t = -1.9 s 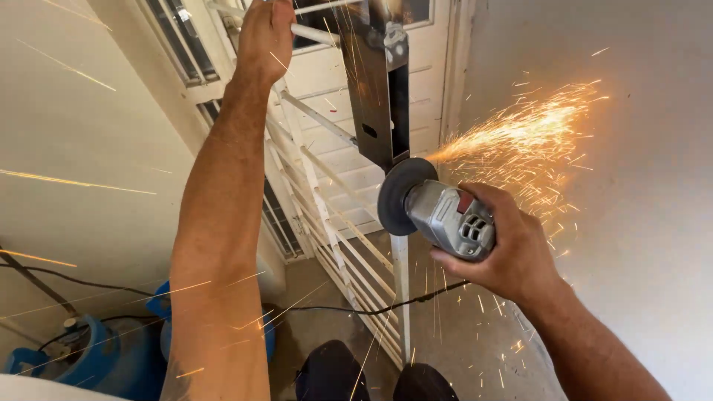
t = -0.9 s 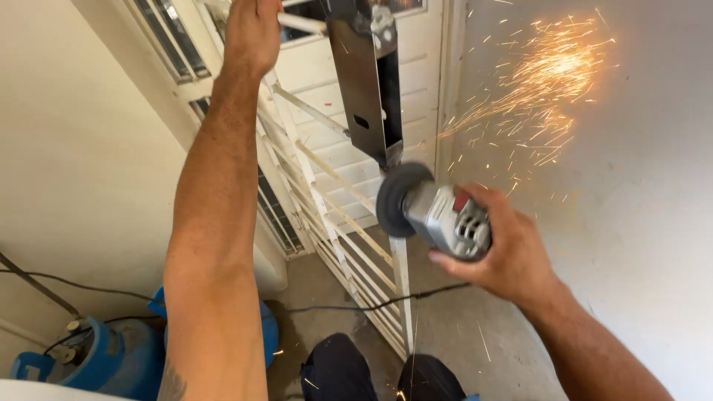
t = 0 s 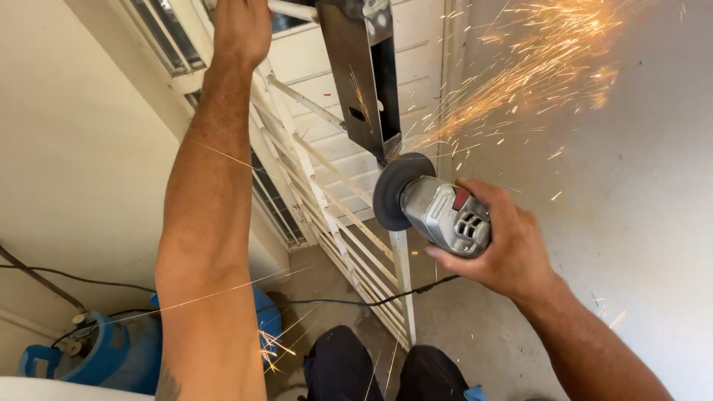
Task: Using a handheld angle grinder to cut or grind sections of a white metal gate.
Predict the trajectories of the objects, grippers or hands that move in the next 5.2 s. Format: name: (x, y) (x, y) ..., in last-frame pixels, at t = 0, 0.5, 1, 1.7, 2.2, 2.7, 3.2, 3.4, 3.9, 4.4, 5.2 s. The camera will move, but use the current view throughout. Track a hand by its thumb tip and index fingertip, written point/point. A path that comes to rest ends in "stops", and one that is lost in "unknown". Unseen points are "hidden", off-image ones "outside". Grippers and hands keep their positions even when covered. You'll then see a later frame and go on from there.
angle grinder: (436, 209) (426, 212) (436, 221) (439, 206) (442, 205) (436, 208) (438, 214) (449, 204) (434, 200) (434, 207) (469, 214)
left hand: outside/(274, 14) outside/(262, 10) outside/(264, 9) outside/(270, 21) outside/(269, 19) outside/(269, 17) outside/(268, 13) outside/(270, 24) (261, 7)/(268, 34) (274, 103)/(274, 115) (260, 125)/(254, 134)
right hand: (432, 256)/(465, 184) (424, 258)/(455, 186) (431, 263)/(462, 193) (432, 251)/(467, 182) (434, 252)/(476, 186) (428, 254)/(467, 186) (435, 259)/(466, 193) (441, 251)/(478, 185) (430, 248)/(465, 178) (432, 253)/(465, 179) (460, 258)/(496, 199)

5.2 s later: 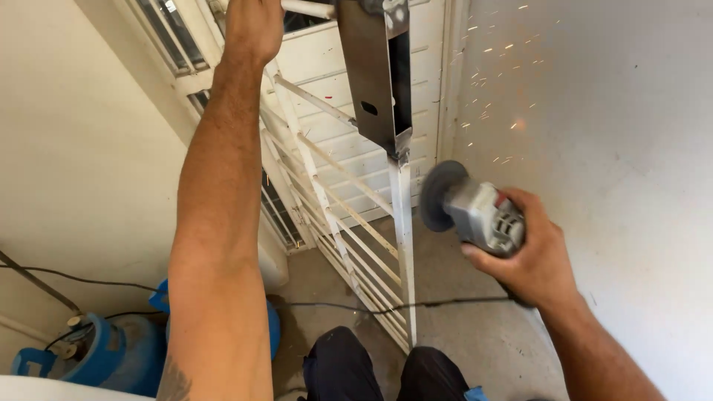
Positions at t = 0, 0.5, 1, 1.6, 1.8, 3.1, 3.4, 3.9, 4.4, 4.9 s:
angle grinder: (476, 213) (530, 258) (526, 226) (612, 169) (582, 150) outside outside outside outside outside
white metal barred gate: (325, 197) (346, 183) (362, 99) outside outside outside outside outside outside outside
left hand: (266, 123)/(260, 132) (293, 28)/(281, 43) outside outside outside outside outside outside outside outside
right hand: (467, 256)/(503, 198) (516, 266)/(553, 237) (506, 241)/(551, 212) (581, 163)/(623, 166) (552, 140)/(612, 148) outside outside outside outside outside

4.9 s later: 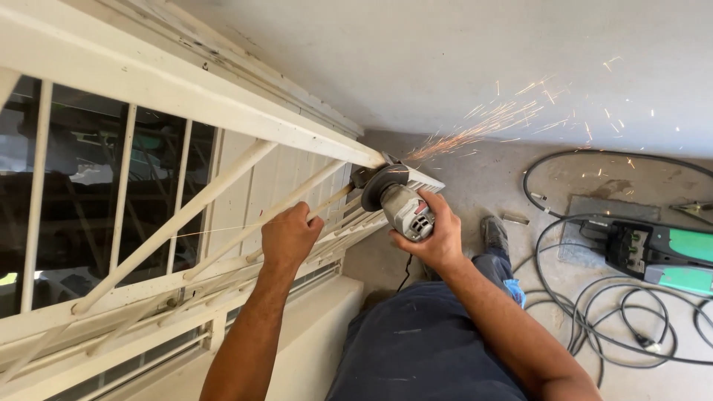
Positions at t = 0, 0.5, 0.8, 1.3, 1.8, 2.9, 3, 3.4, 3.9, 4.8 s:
angle grinder: (401, 206) (390, 208) (392, 205) (392, 209) (425, 199) (414, 210) (408, 212) (452, 185) (411, 224) (417, 215)
white metal barred gate: (247, 229) (247, 229) (246, 227) (246, 229) (247, 229) (262, 231) stops
right hand: (393, 231)/(421, 190) (387, 236)/(414, 193) (388, 233)/(415, 191) (389, 235)/(415, 191) (416, 231)/(446, 184) (416, 242)/(428, 188) (414, 245)/(424, 191) (443, 222)/(472, 166) (414, 258)/(423, 202) (421, 253)/(432, 194)

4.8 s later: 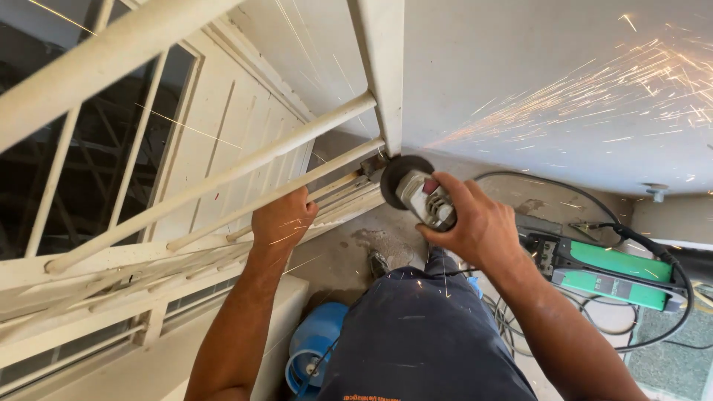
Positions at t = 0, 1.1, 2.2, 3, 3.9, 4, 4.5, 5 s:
angle grinder: (420, 195) (515, 197) (471, 340) (456, 387) (463, 389) (460, 391) (473, 389) (454, 376)
white metal barred gate: (254, 205) (295, 290) outside outside outside outside outside outside
left hand: (306, 193)/(301, 209) (341, 311)/(342, 301) outside unknown
right hand: (420, 231)/(436, 176) (518, 223)/(501, 171) (504, 341)/(441, 326) (489, 385)/(435, 375) (492, 388)/(435, 379) (494, 390)/(437, 381) (506, 385)/(448, 380) (486, 374)/(426, 368)

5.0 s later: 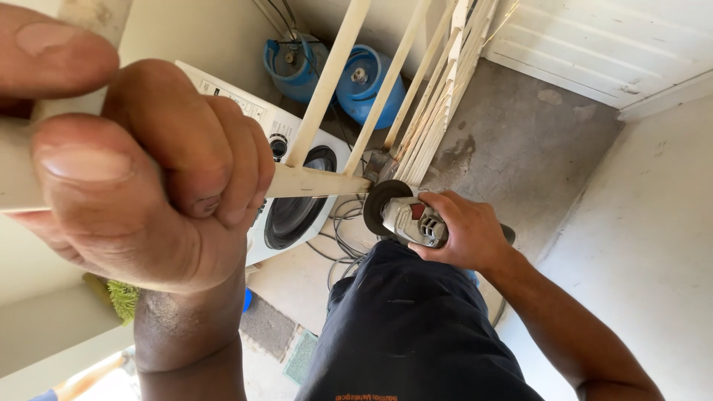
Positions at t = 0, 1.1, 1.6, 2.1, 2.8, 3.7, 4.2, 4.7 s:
angle grinder: (413, 219) (424, 173) (426, 224) (417, 234) (426, 230) (420, 201) (427, 185) (404, 233)
white metal barred gate: (381, 95) (155, 103) (92, 140) (104, 144) (132, 136) (120, 116) (116, 117) (284, 156)
left hand: (35, 130)/(87, 42) outside outside (28, 92)/outside (88, 86)/(6, 39) (126, 73)/(19, 37) (138, 71)/(16, 37) (212, 87)/(93, 53)
right hand: (413, 250)/(423, 194) (427, 211)/(441, 151) (410, 251)/(428, 195) (404, 258)/(415, 206) (412, 256)/(434, 203) (419, 232)/(426, 178) (421, 218)/(442, 165) (401, 264)/(423, 214)

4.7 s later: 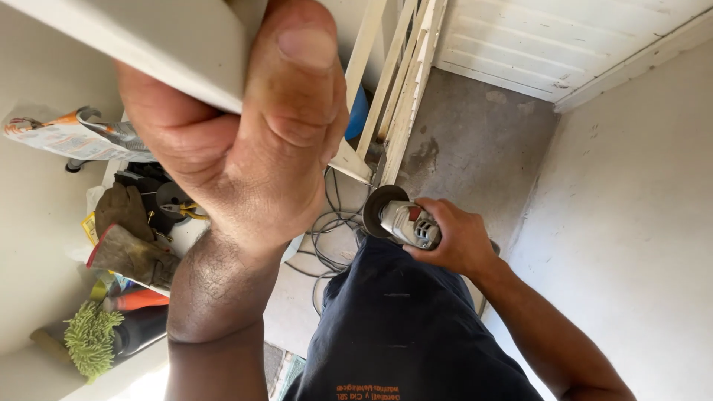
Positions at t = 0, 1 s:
angle grinder: (405, 222) (472, 237)
white metal barred gate: (384, 84) (676, 136)
left hand: (313, 24)/outside outside
right hand: (408, 252)/(420, 201) (458, 262)/(496, 224)

